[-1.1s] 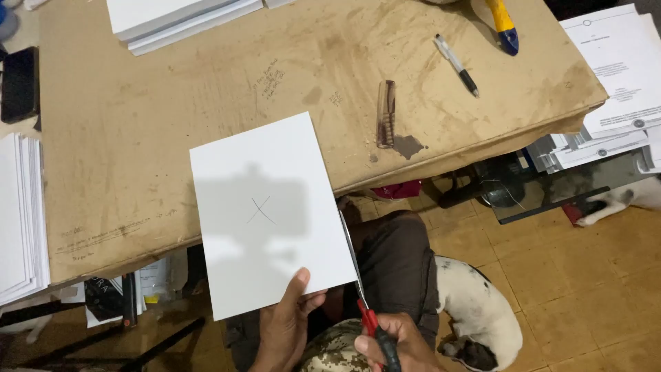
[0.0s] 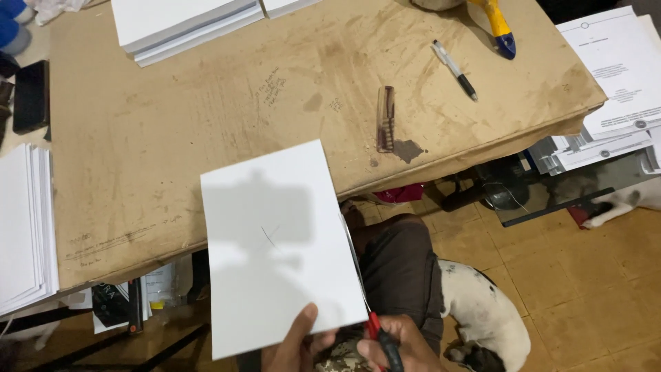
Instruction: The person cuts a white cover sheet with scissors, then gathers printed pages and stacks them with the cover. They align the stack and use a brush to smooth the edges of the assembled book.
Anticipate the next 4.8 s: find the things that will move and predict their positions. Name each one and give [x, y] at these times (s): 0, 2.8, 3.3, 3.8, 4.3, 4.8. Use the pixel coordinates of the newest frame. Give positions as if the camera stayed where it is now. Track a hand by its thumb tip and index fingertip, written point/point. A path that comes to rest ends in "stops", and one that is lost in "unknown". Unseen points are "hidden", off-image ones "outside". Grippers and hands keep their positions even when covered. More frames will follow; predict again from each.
white paper block marked with an X: [277, 244] hidden hidden [215, 260] [198, 201] [228, 195]
red and black handled scissors: [371, 315] [355, 301] [357, 307] [391, 282] [396, 288] [400, 282]
right hand: [358, 347]/[367, 350] [334, 327]/[332, 315] [334, 331]/[332, 324] [381, 300]/[387, 328] [383, 312]/[390, 320] [386, 307]/[391, 318]

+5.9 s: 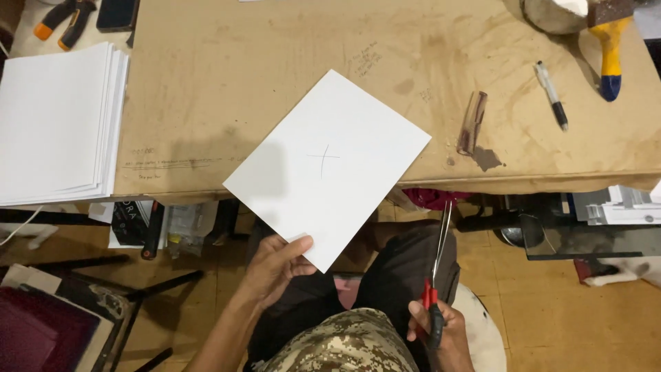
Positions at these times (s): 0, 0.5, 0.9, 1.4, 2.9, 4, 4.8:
white paper block marked with an X: [326, 165] [348, 163] [335, 166] [335, 172] [348, 178] [349, 178] [346, 207]
red and black handled scissors: [431, 284] [429, 290] [425, 288] [423, 290] [408, 297] [411, 302] [416, 300]
left hand: [312, 243]/[320, 240] [301, 225]/[308, 231] [276, 219]/[282, 210] [356, 246]/[356, 235] [411, 244]/[399, 227] [412, 243]/[398, 224] [372, 255]/[347, 231]
right hand: [410, 304]/[414, 314] [405, 309]/[412, 322] [404, 306]/[407, 318] [401, 306]/[406, 321] [398, 322]/[393, 328] [391, 320]/[409, 344] [402, 335]/[399, 326]

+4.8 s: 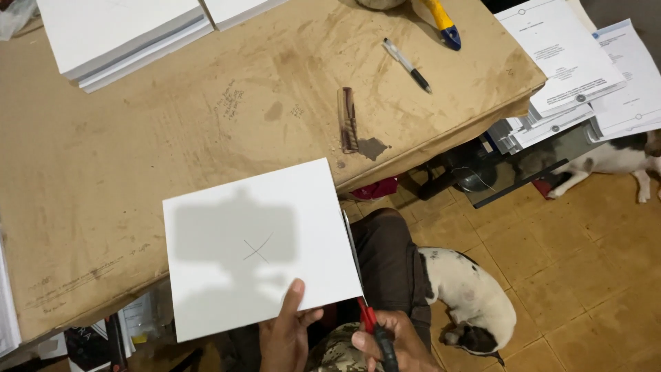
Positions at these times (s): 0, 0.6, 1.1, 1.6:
white paper block marked with an X: [259, 249] [260, 250] [259, 250] [261, 271]
left hand: [302, 283]/[279, 266] [301, 284]/[282, 268] [301, 284]/[270, 266] [305, 312]/[276, 291]
right hand: [363, 346]/[358, 337] [350, 333]/[381, 348] [365, 345]/[371, 344] [362, 316]/[342, 304]

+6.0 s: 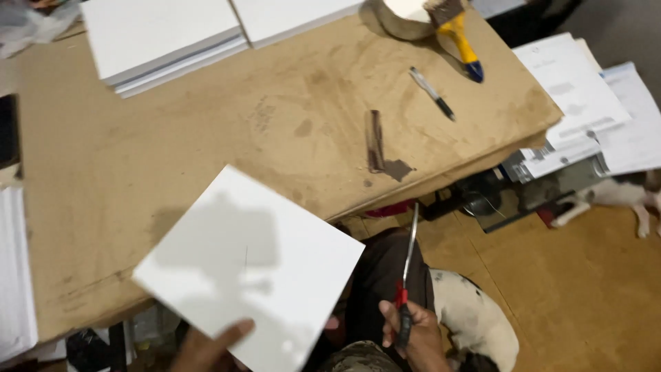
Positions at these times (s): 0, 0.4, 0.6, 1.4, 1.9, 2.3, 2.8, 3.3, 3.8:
white paper block marked with an X: [249, 267] [200, 223] [200, 223] [243, 234] [245, 236] [244, 236] [244, 237] [245, 237] [250, 231]
red and black handled scissors: [403, 286] [403, 286] [403, 288] [360, 328] [354, 331] [355, 331] [353, 332] [378, 322] [432, 141]
left hand: [234, 316]/[232, 286] [113, 322]/[63, 319] [192, 325]/[192, 317] [320, 283]/[317, 282] [321, 288]/[308, 279] [321, 287]/[308, 278] [321, 286]/[303, 272] [305, 308]/[301, 293] [224, 306]/[235, 291]
right hand: [380, 302]/[386, 320] [385, 306]/[390, 318] [386, 305]/[393, 320] [372, 355]/[367, 367] [361, 360]/outside [358, 363]/outside [348, 361]/[368, 370] [371, 351]/[385, 357] [434, 167]/[454, 165]

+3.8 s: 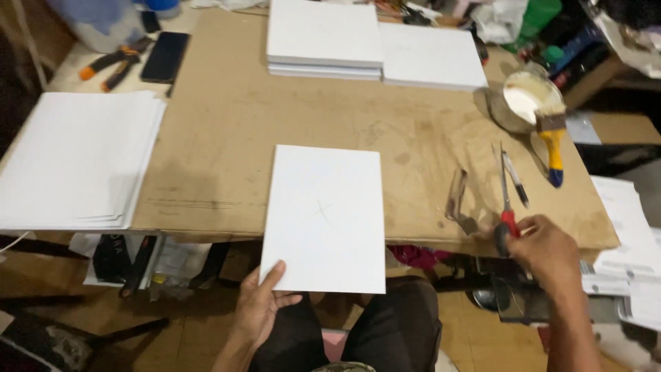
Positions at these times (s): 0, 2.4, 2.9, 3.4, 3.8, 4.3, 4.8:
white paper block marked with an X: [325, 215] hidden [351, 196] [303, 209] [251, 215] [261, 260] [318, 17]
red and black handled scissors: [507, 210] [503, 179] stops
left hand: [282, 266]/[289, 258] [331, 66]/[323, 53] [229, 187]/[236, 194] [285, 262]/[291, 249] [205, 263]/[201, 240] [199, 305]/[195, 276] [271, 29]/[259, 10]

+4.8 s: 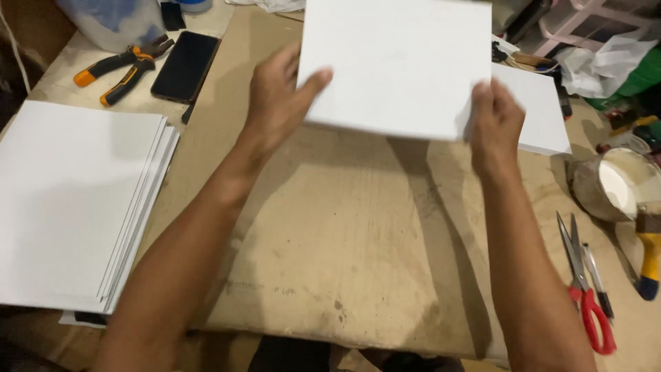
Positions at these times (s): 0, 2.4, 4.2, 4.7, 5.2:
white paper block marked with an X: [395, 64] [436, 75] stops
left hand: [332, 75]/[317, 45] [311, 296]/[314, 269] unknown
right hand: [481, 85]/[481, 99] outside outside outside outside

